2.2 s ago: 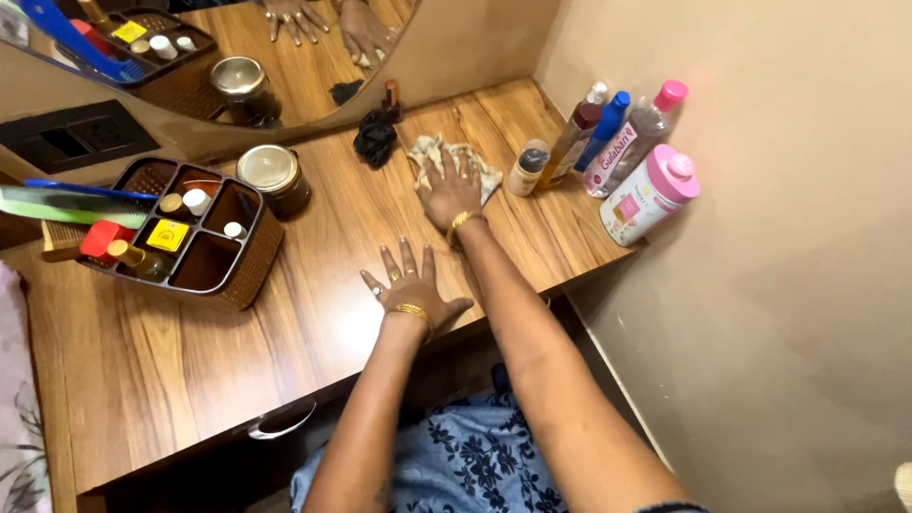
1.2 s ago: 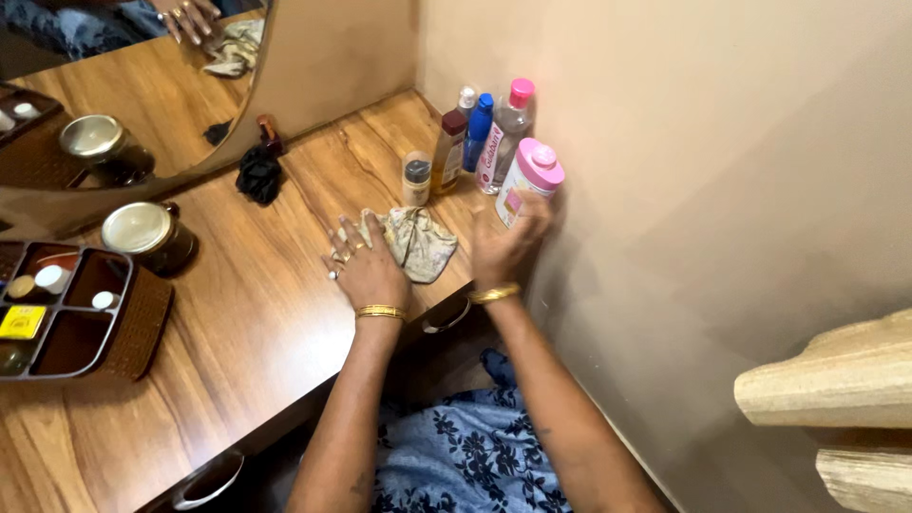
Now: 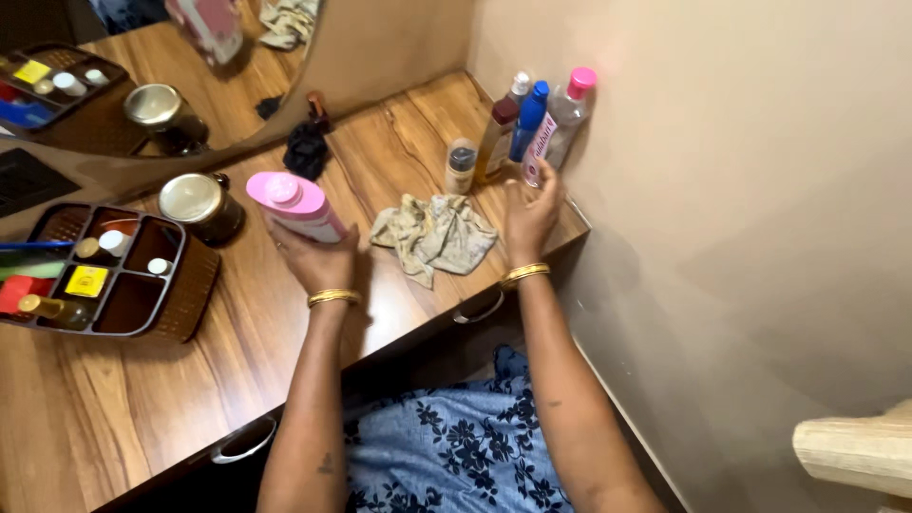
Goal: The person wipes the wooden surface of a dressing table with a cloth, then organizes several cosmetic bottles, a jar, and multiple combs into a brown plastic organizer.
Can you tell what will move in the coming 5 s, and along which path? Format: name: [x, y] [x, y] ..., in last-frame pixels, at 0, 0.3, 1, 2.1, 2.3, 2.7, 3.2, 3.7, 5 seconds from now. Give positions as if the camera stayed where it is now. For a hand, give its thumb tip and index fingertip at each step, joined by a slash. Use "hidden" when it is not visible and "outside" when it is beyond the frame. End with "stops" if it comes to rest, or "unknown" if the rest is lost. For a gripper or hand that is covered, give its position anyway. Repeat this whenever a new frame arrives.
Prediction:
beige cleaning cloth: [435, 237] [435, 237] [435, 237] [393, 247] [375, 254] [370, 251] [448, 247] [450, 241] [410, 250]
pink and white powder bottle: [299, 209] [267, 216] [268, 223] stops
clear bottle with pink cap: [559, 128] [555, 123] [548, 127] [374, 147] [344, 157] [321, 161] stops
small roll-on bottle with grey cap: [460, 165] [460, 165] [460, 165] [358, 197] [331, 205] [312, 213] stops
amber oil bottle with maroon cap: [496, 138] [496, 138] [496, 138] [339, 143] [307, 149] [284, 148] stops
blue plastic bottle: [529, 121] [529, 121] [529, 121] [529, 121] [529, 121] [529, 121] [521, 117] [512, 116] [358, 158]
green spray bottle with white cap: [517, 93] [517, 93] [517, 93] [517, 93] [517, 93] [517, 93] [517, 93] [492, 101] hidden
left hand: [356, 225]/[266, 209] [324, 232]/[231, 216] [409, 235]/[387, 200] [426, 281]/[403, 246] [411, 282]/[384, 251] [406, 283]/[378, 243] [455, 285]/[442, 242] [459, 281]/[445, 236] [432, 284]/[421, 250]
right hand: [510, 180]/[538, 159] [528, 172]/[568, 152] [515, 165]/[545, 160] [383, 205]/[392, 163] [358, 213]/[372, 169] [373, 206]/[369, 164] [503, 151]/[547, 126] [484, 134]/[515, 117] [358, 191]/[358, 133]

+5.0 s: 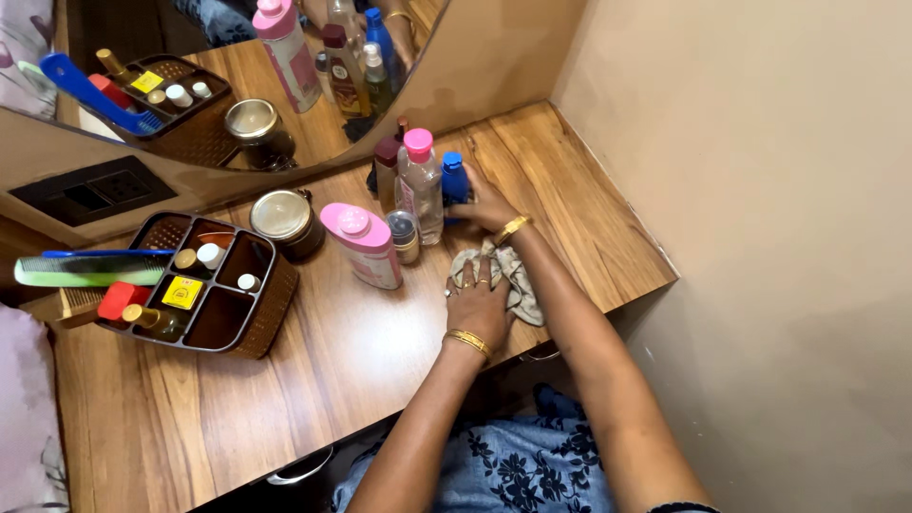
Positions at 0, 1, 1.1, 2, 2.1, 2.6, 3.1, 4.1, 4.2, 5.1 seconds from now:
beige cleaning cloth: [499, 281] [529, 237] [524, 230] [491, 138] [509, 133] [556, 135] [575, 215] [577, 224] [593, 210] [628, 235]
left hand: [512, 316]/[504, 280] [528, 283]/[487, 228] [533, 297]/[490, 248] [538, 312]/[504, 254] [538, 311]/[504, 253] [534, 308]/[502, 253] [511, 315]/[486, 261] [467, 300]/[462, 262] [473, 306]/[464, 264] [504, 297]/[479, 253]
right hand: [446, 213]/[452, 156] [534, 256]/[542, 217] [513, 251]/[518, 213] [483, 146]/[476, 128] [497, 135]/[494, 117] [541, 140]/[552, 119] [553, 222]/[562, 197] [563, 225]/[572, 196] [572, 209]/[587, 182] [605, 235]/[620, 209]

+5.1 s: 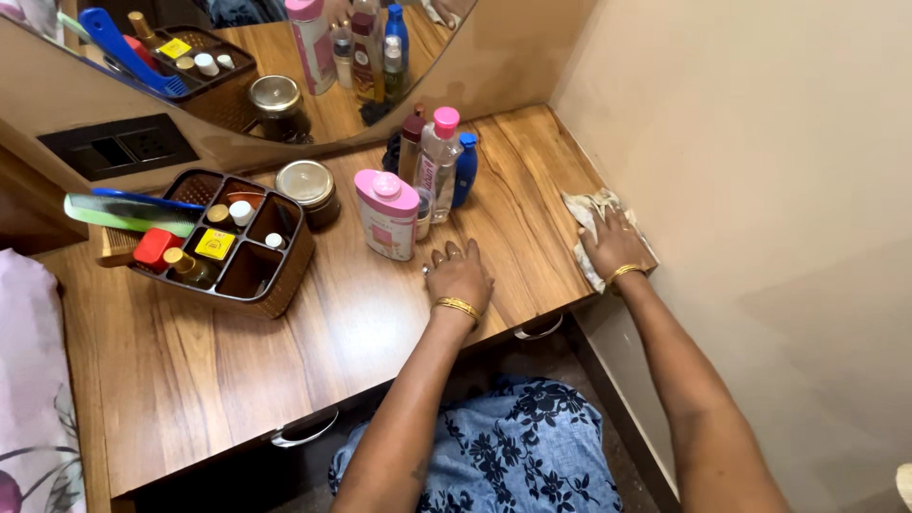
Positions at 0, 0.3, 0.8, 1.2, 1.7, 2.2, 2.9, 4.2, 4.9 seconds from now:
beige cleaning cloth: [601, 232] [534, 258] [490, 218] [469, 163] [483, 134] [526, 125] [563, 167] [554, 262] [499, 172]
right hand: [581, 232]/[594, 210] [517, 261]/[530, 231] [472, 230]/[473, 200] [443, 165]/[441, 141] [467, 142]/[476, 121] [505, 125]/[532, 110] [542, 168]/[566, 155] [517, 272]/[534, 241] [478, 182]/[489, 157]

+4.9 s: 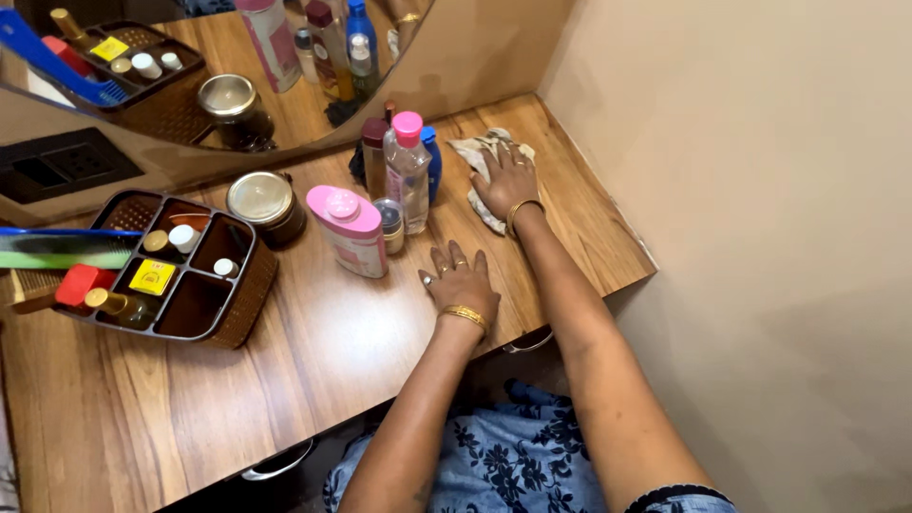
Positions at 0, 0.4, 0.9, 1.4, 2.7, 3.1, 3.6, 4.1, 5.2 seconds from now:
beige cleaning cloth: [492, 171] [487, 202] [497, 251] [495, 303] [384, 434] stops
pink and white powder bottle: [349, 231] [349, 231] [349, 231] [349, 231] [362, 230] [367, 232] [530, 223] [591, 228] [594, 246]
brown plastic organizer: [177, 269] [177, 269] [177, 269] [177, 269] [177, 269] [177, 269] [186, 273] [189, 262] [209, 311]
bunch of green, blue and wooden combs: [61, 252] [61, 252] [61, 252] [61, 252] [61, 252] [61, 252] [61, 252] [61, 252] [94, 266]
small oil bottle with red cap: [84, 286] [84, 286] [84, 286] [84, 286] [84, 286] [84, 286] [84, 286] [84, 286] [107, 306]
left hand: [496, 294]/[477, 248] [490, 297]/[473, 249] [471, 295]/[461, 278] [467, 273]/[461, 270] [345, 270]/[336, 258] [302, 273]/[277, 253] [185, 297]/[90, 330] [219, 309]/[161, 330] [173, 369]/[139, 325]
right hand: [473, 176]/[486, 147] [465, 204]/[474, 172] [463, 239]/[475, 206] [461, 285]/[467, 245] [371, 266]/[399, 219] [359, 254]/[389, 230] [497, 225]/[550, 205] [565, 233]/[606, 213] [332, 254]/[340, 228]

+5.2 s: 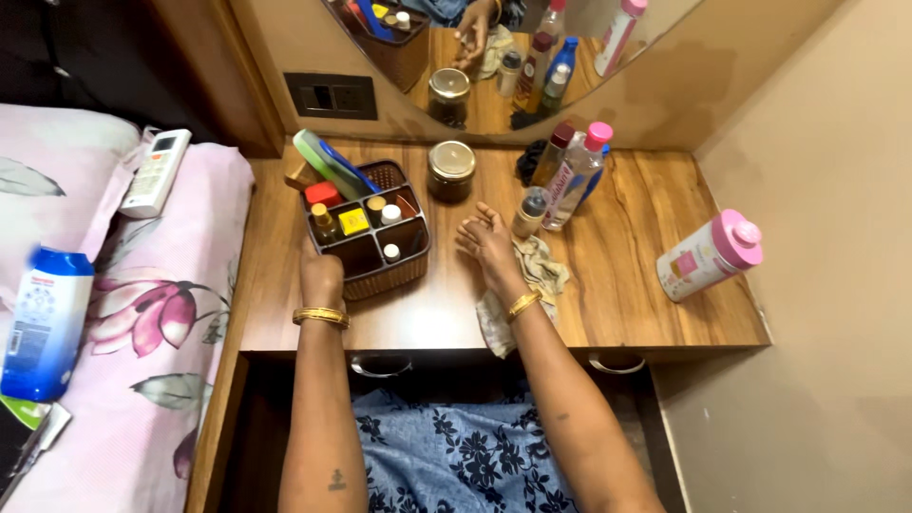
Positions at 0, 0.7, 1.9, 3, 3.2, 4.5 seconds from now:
dark jar with metal lid: [450, 171] [446, 159] [668, 256] stops
brown plastic organizer: [366, 231] [371, 224] [366, 229] [380, 227] [371, 223] [369, 258]
bunch of green, blue and wooden combs: [328, 165] [331, 159] [328, 166] [370, 151] [423, 161] [452, 227]
small oil bottle with red cap: [322, 195] [325, 188] [321, 196] [348, 174] [385, 178] [401, 233]
left hand: [333, 259]/[324, 220] [329, 251]/[317, 228] [328, 250]/[307, 227] [346, 236]/[311, 198] [339, 226]/[307, 187] [326, 252]/[330, 207]
right hand: [468, 221]/[478, 206] [431, 179]/[465, 141] [641, 261]/[701, 241] [427, 248]/[417, 229] [411, 249]/[417, 223] [427, 236]/[440, 217]

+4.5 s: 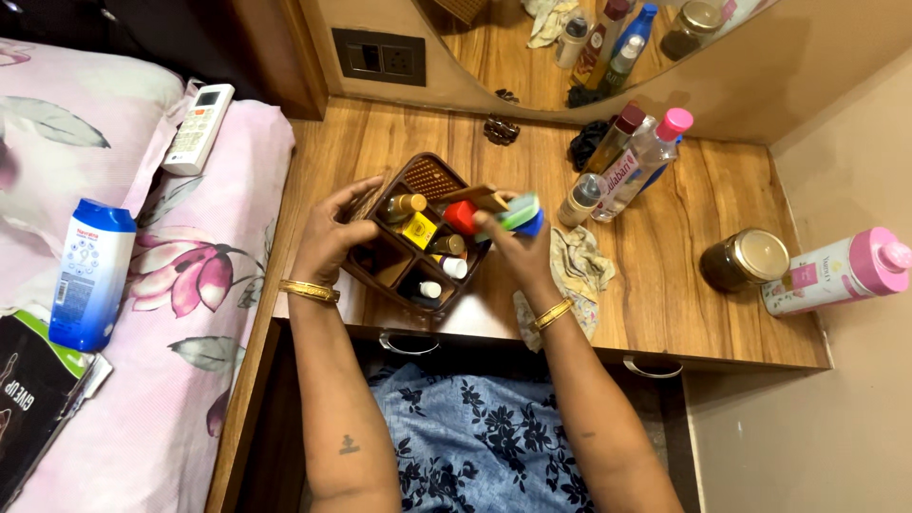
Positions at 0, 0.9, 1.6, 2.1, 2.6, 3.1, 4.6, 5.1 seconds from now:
brown plastic organizer: [416, 239] [382, 218] [405, 232] [408, 235] [413, 227] [412, 224] [413, 223] [383, 177]
bunch of green, blue and wooden combs: [510, 212] [538, 211] [435, 154] stops
small oil bottle with red cap: [460, 218] [429, 189] [459, 214] [464, 212] [540, 191] [520, 206] [550, 179] [545, 172]
left hand: [372, 230]/[378, 181] [336, 215]/[329, 177] [365, 224]/[365, 176] [375, 224]/[377, 178] [372, 220]/[371, 177] [370, 216]/[367, 176] [369, 228]/[346, 164] [400, 210]/[344, 151]
right hand: [479, 219]/[493, 198] [577, 206]/[566, 212] [459, 220]/[483, 181] [461, 224]/[468, 188] [569, 185]/[588, 171] [518, 197]/[532, 182] [522, 205]/[540, 175] [496, 220]/[512, 188]

